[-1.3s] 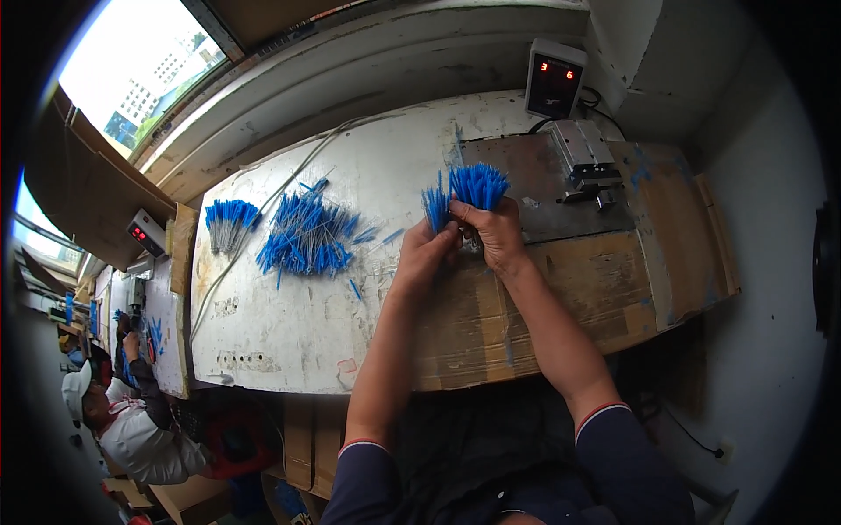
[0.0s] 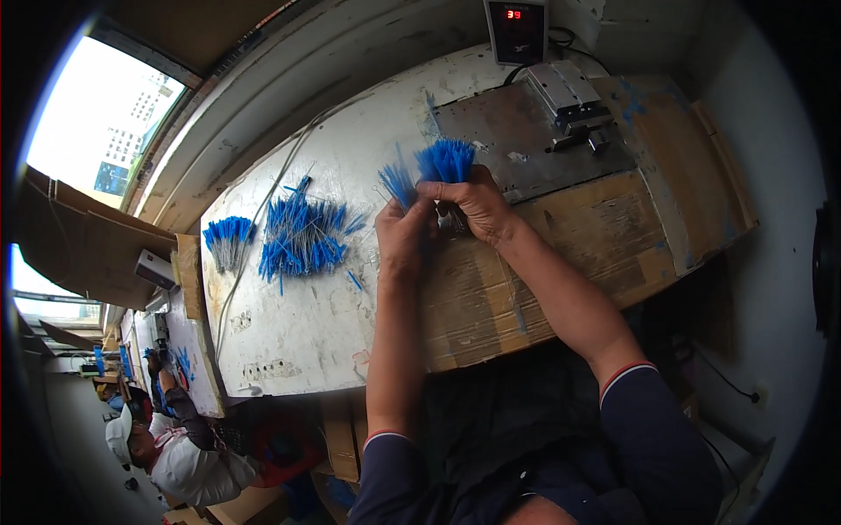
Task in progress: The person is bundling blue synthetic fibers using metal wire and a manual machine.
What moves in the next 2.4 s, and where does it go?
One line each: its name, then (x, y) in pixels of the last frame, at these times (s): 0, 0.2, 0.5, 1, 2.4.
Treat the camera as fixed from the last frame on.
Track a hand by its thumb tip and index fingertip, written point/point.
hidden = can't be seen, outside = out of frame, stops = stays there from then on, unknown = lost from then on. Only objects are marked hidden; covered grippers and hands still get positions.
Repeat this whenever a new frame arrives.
large bundle of blue-tipped pins: (447, 173) (478, 155) (476, 146) (518, 132) (466, 155)
small bundle of blue-tipped pins: (402, 192) (390, 192) (422, 195) (413, 193) (405, 190)
left hand: (422, 192)/(428, 197) (418, 186)/(427, 186) (437, 199)/(448, 199) (435, 198)/(445, 191) (427, 194)/(434, 193)
right hand: (425, 182)/(427, 182) (450, 154)/(449, 157) (450, 148)/(456, 157) (490, 120)/(489, 127) (440, 168)/(443, 167)

